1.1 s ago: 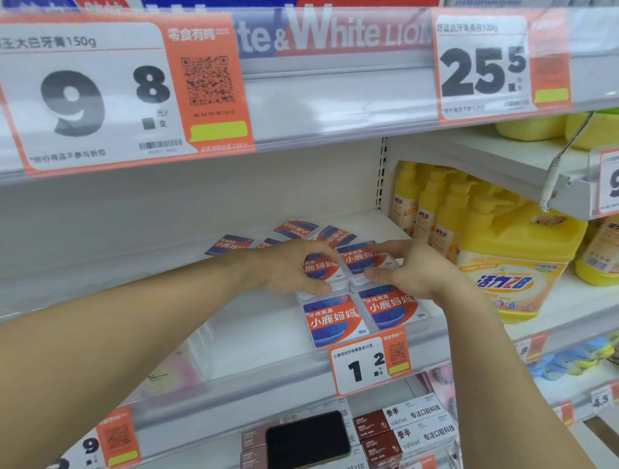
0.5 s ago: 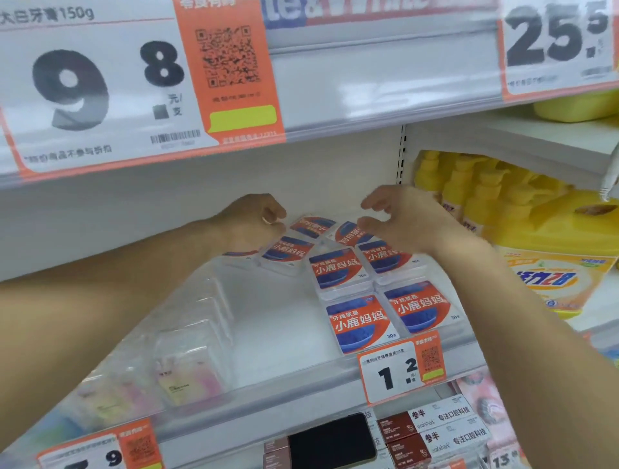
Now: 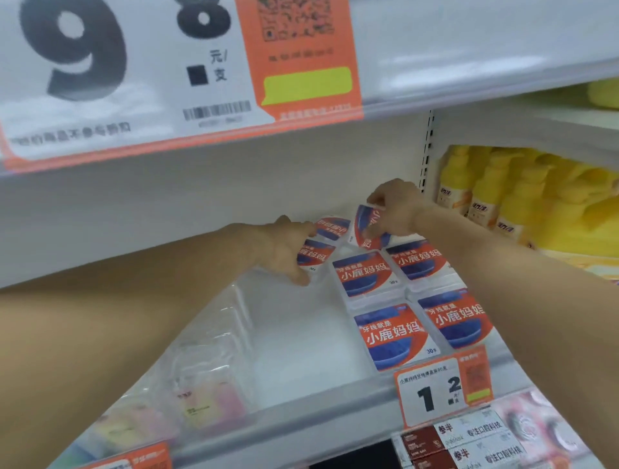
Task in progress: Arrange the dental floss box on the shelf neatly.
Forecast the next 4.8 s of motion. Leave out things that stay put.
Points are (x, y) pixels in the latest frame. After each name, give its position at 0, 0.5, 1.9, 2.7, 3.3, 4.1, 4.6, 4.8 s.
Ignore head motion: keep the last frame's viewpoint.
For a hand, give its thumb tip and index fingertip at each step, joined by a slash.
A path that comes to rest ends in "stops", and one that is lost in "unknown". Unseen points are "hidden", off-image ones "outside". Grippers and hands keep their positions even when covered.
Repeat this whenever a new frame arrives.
red and blue dental floss box: (371, 226) (456, 197) (587, 314) (482, 316) (474, 312) (459, 307) (465, 312) (467, 316)
red and blue dental floss box: (311, 254) (311, 261) (422, 344) (405, 336) (404, 330) (402, 323) (408, 324) (412, 332)
left hand: (315, 288)/(317, 244) (314, 296)/(309, 242) (452, 367)/(399, 292) (436, 363)/(390, 293) (434, 351)/(395, 287) (419, 321)/(396, 272) (424, 315)/(406, 267) (392, 263)/(383, 257)
right hand: (365, 233)/(372, 205) (467, 186)/(466, 172) (592, 352)/(561, 272) (468, 351)/(456, 280) (464, 342)/(462, 286) (447, 281)/(434, 265) (457, 280)/(449, 259) (407, 232)/(395, 222)

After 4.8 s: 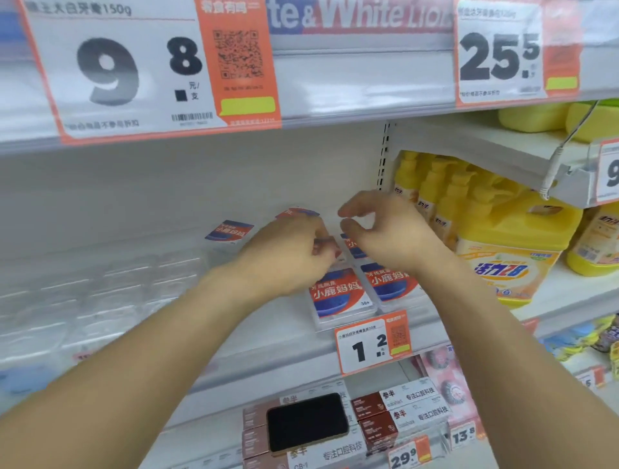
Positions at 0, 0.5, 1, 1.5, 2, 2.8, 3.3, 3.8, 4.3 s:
red and blue dental floss box: (229, 232) (226, 230) (252, 206) (335, 270) (328, 275) (337, 277) (335, 279) stops
red and blue dental floss box: (298, 215) (291, 215) (338, 181) (412, 245) (397, 260) (395, 265) (391, 268) stops
left hand: (333, 241)/(328, 237) (255, 232)/(247, 212) (259, 224)/(250, 206) (347, 271)/(332, 255) (357, 301)/(327, 246) (350, 304)/(334, 253) (346, 307)/(331, 266) (347, 308)/(329, 269) (351, 311)/(330, 265)
right hand: (348, 217)/(340, 209) (288, 230)/(304, 208) (344, 183)/(347, 182) (400, 248)/(438, 242) (398, 259)/(422, 253) (383, 284)/(417, 235) (389, 308)/(397, 257) (394, 308)/(398, 259) (397, 310)/(403, 266)

